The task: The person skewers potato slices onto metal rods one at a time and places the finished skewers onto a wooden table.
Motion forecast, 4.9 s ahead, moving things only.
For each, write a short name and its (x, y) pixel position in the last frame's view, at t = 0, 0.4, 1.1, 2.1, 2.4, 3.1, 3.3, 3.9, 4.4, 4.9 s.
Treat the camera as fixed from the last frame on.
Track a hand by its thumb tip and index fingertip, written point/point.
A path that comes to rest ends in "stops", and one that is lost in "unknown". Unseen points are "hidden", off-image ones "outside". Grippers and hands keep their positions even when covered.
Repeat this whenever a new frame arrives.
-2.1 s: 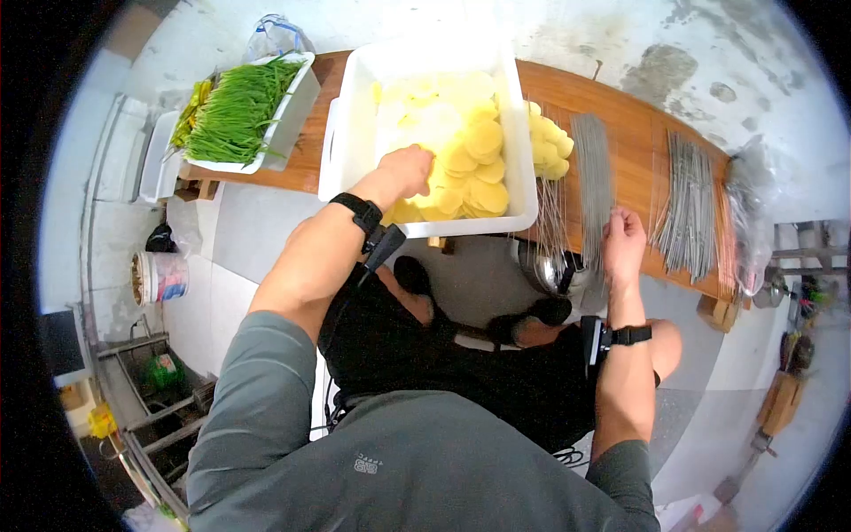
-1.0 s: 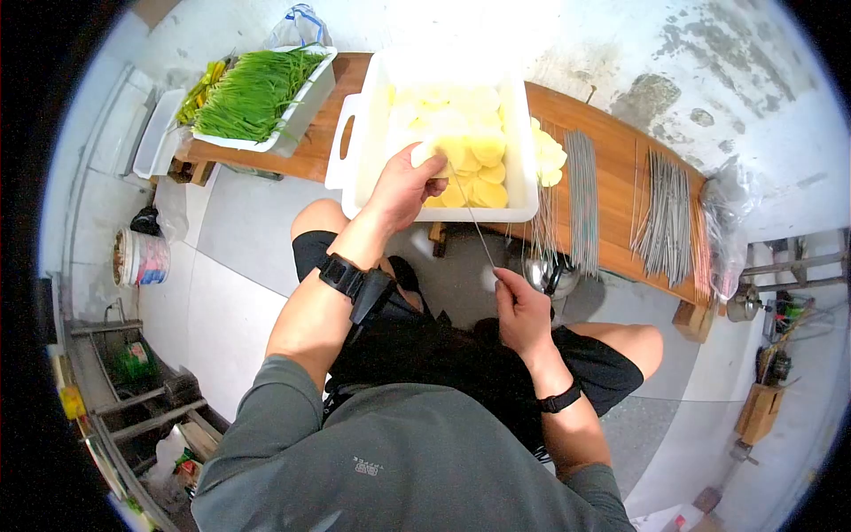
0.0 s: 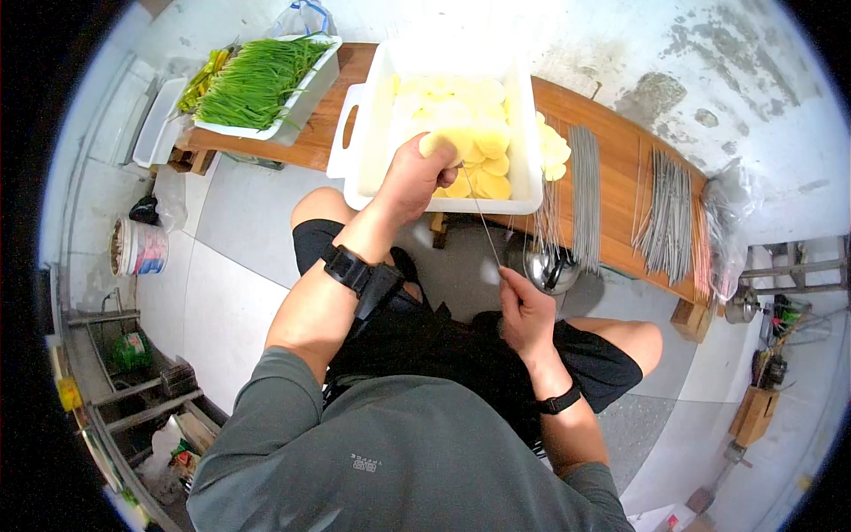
thin metal skewer: (492, 246) (496, 248) (495, 251) (546, 251) (521, 240) (492, 254) (490, 255) (494, 259) stops
round potato slice: (445, 146) (460, 156) (468, 179) (548, 217) (512, 205) (480, 229) (477, 231) (480, 233) (486, 231) (486, 229)
round potato slice: hidden hidden hidden (433, 141) (446, 134) (427, 133) (430, 136) (449, 150) (456, 155) (458, 158)
left hand: (456, 145)/(461, 139) (468, 156)/(468, 148) (478, 175)/(475, 168) (428, 158)/(418, 140) (449, 129)/(453, 133) (440, 133)/(448, 129) (442, 134)/(449, 131) (452, 151)/(459, 152) (463, 149)/(465, 141) (470, 154)/(467, 143)
right hand: (503, 285)/(503, 267) (504, 283)/(504, 267) (499, 274)/(499, 263) (548, 257)/(544, 250) (524, 250)/(518, 240) (501, 272)/(495, 261) stops

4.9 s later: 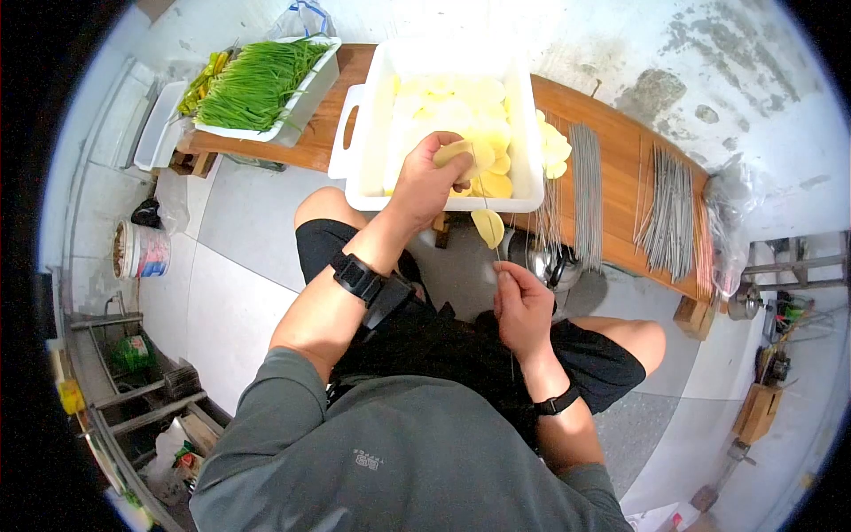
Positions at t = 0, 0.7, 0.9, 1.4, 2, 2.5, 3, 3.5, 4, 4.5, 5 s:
thin metal skewer: (499, 257) (508, 241) (509, 241) (493, 236) (457, 215) (442, 211) (459, 227) (460, 228) (459, 229) (460, 229) (473, 233)
round potato slice: (488, 227) (494, 212) (494, 212) (495, 200) (453, 177) (444, 169) (457, 155) (458, 155) (459, 153) (462, 156) (470, 162)
round potato slice: (459, 157) (480, 169) (482, 168) (477, 166) (434, 144) (426, 136) (437, 127) (439, 126) (441, 120) (444, 121) (447, 126)
thin metal skewer: hidden hidden hidden hidden hidden (591, 216) (488, 247) stops
left hand: (471, 153)/(468, 142) (486, 176)/(482, 162) (487, 172)/(494, 157) (487, 176)/(489, 170) (445, 157)/(450, 147) (436, 144)/(445, 136) (444, 129)/(453, 123) (446, 128)/(454, 119) (449, 128)/(456, 121) (452, 131)/(456, 121) (459, 138)/(467, 127)
right hand: (501, 271)/(493, 264) (516, 257)/(502, 248) (516, 256)/(503, 248) (507, 251)/(510, 232) (595, 209)/(599, 213) (594, 208)/(594, 201) (507, 291)/(507, 285) (508, 297)/(507, 285) (504, 301)/(506, 286) (506, 299)/(507, 286) (501, 292)/(501, 280)

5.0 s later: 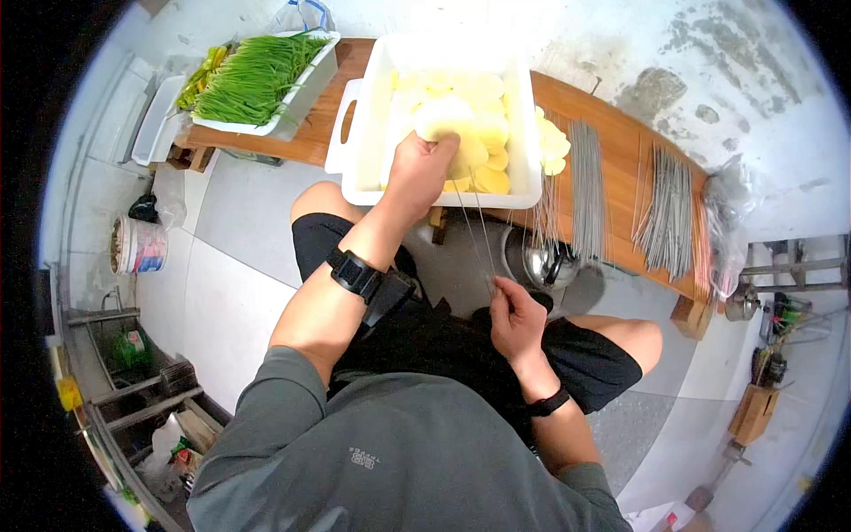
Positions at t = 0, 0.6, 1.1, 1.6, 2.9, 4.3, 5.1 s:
thin metal skewer: (469, 229) (468, 233) (471, 233) (474, 235) (478, 242) (555, 190) hidden
round potato slice: (467, 157) (467, 158) (471, 163) (473, 167) (470, 185) (556, 148) (559, 130)
round potato slice: (444, 121) (446, 120) (450, 125) (452, 130) (460, 142) (551, 129) (556, 113)
thin metal skewer: (489, 243) (489, 246) (492, 245) (494, 247) (491, 244) (561, 190) hidden
left hand: (456, 133)/(465, 122) (458, 130)/(465, 116) (464, 139)/(474, 124) (465, 142)/(471, 122) (457, 123)/(472, 126) (433, 141)/(418, 140) (437, 133)/(439, 133)
right hand: (497, 289)/(498, 276) (498, 291)/(499, 275) (501, 286)/(501, 271) (504, 286)/(503, 270) (496, 279)/(498, 265) (565, 176)/(561, 173) (600, 196)/(606, 199)

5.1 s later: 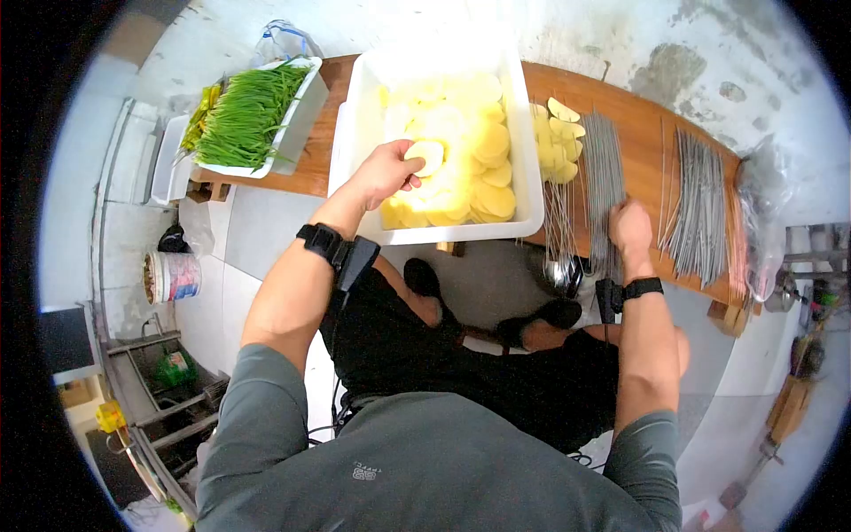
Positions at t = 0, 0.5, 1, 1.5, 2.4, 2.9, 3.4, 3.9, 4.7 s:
round potato slice: (425, 157) (402, 166) (414, 176) (404, 176) (413, 174) (429, 181) (437, 184) (496, 237) (545, 231)
thin metal skewer: hidden hidden (603, 234) (496, 280) (493, 284) (494, 283) (493, 283) (514, 278) (551, 274)
thin metal skewer: hidden hidden (612, 229) (504, 276) (502, 282) (504, 281) (505, 281) (526, 273) (564, 271)
left hand: (424, 160)/(428, 157) (402, 162)/(411, 164) (413, 175)/(422, 176) (410, 169)/(417, 170) (418, 171)/(426, 165) (433, 175)/(439, 168) (433, 177)/(438, 169) (483, 230)/(483, 223) (454, 158)/(451, 137)
right hand: (619, 201)/(627, 203) (621, 199)/(626, 203) (605, 228)/(599, 227) (508, 314)/(508, 303) (504, 320)/(506, 308) (501, 315)/(501, 302) (495, 317)/(496, 307) (512, 293)/(512, 286) (551, 289)/(549, 282)

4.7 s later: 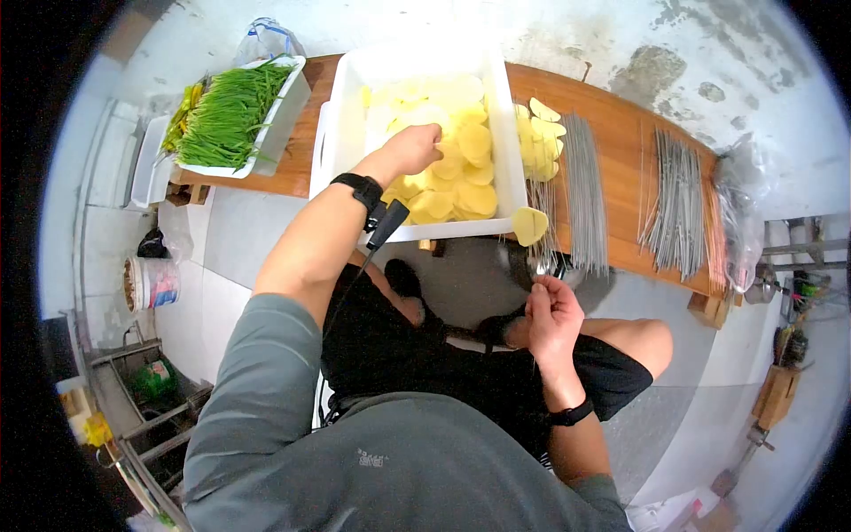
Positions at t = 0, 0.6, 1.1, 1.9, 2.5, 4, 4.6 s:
round potato slice: (529, 226) (454, 243) (452, 259) (455, 259) (458, 253) (454, 238) (463, 227)
thin metal skewer: (536, 269) (475, 278) (475, 290) (477, 293) (478, 289) (477, 278) (469, 271)
thin metal skewer: (549, 265) (483, 272) (483, 284) (486, 287) (488, 283) (491, 275) (467, 266)
round potato slice: (440, 144) (395, 163) (392, 167) (401, 172) (409, 179) (437, 195) (444, 193)
left hand: (437, 157)/(434, 136) (404, 160)/(410, 151) (403, 169)/(407, 159) (413, 176)/(418, 169) (420, 173)/(421, 159) (443, 198)/(440, 178) (439, 206)/(452, 205)
right hand: (537, 283)/(534, 276) (482, 300)/(480, 291) (485, 315)/(482, 305) (486, 315)/(483, 306) (486, 310)/(482, 302) (481, 295)/(475, 289) (479, 292)/(479, 277)

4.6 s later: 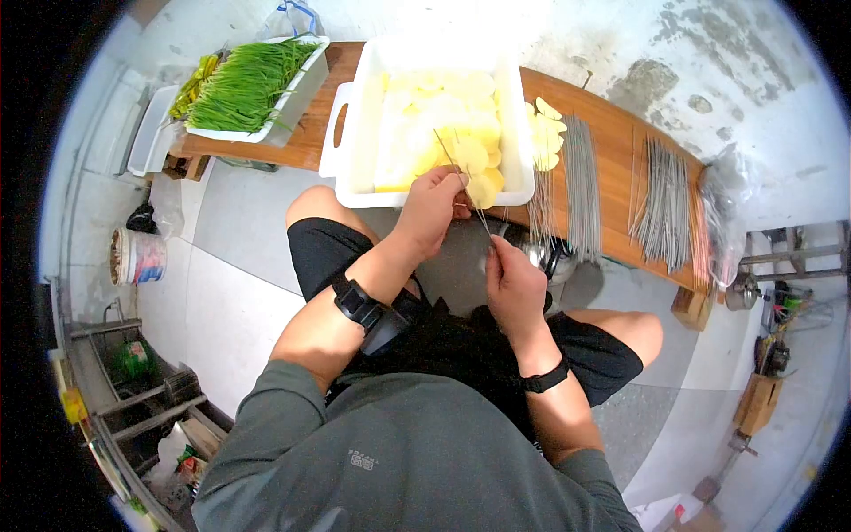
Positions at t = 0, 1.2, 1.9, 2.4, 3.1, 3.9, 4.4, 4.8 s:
round potato slice: (481, 190) (447, 163) (452, 162) (463, 165) (462, 169) (477, 192) (472, 199) (478, 214)
thin metal skewer: (485, 230) (462, 233) (464, 235) (470, 235) (469, 237) (482, 243) stops
thin metal skewer: (484, 225) (480, 241) (483, 243) (484, 240) (482, 239) (493, 237) stops
round potato slice: (467, 158) (432, 132) (437, 129) (445, 133) (445, 138) (461, 158) (471, 159) (478, 173)
left hand: (463, 169)/(472, 171) (436, 137)/(442, 128) (444, 139)/(448, 133) (452, 145)/(455, 138) (455, 148)/(460, 137) (474, 170)/(476, 152) (459, 138)/(473, 140) (464, 150)/(476, 155)
right hand: (493, 250)/(495, 235) (491, 283)/(492, 260) (491, 283)/(493, 262) (490, 273)/(492, 255) (488, 267)/(490, 253) (496, 262)/(496, 246) (496, 267)/(497, 247) (494, 254)/(495, 242)

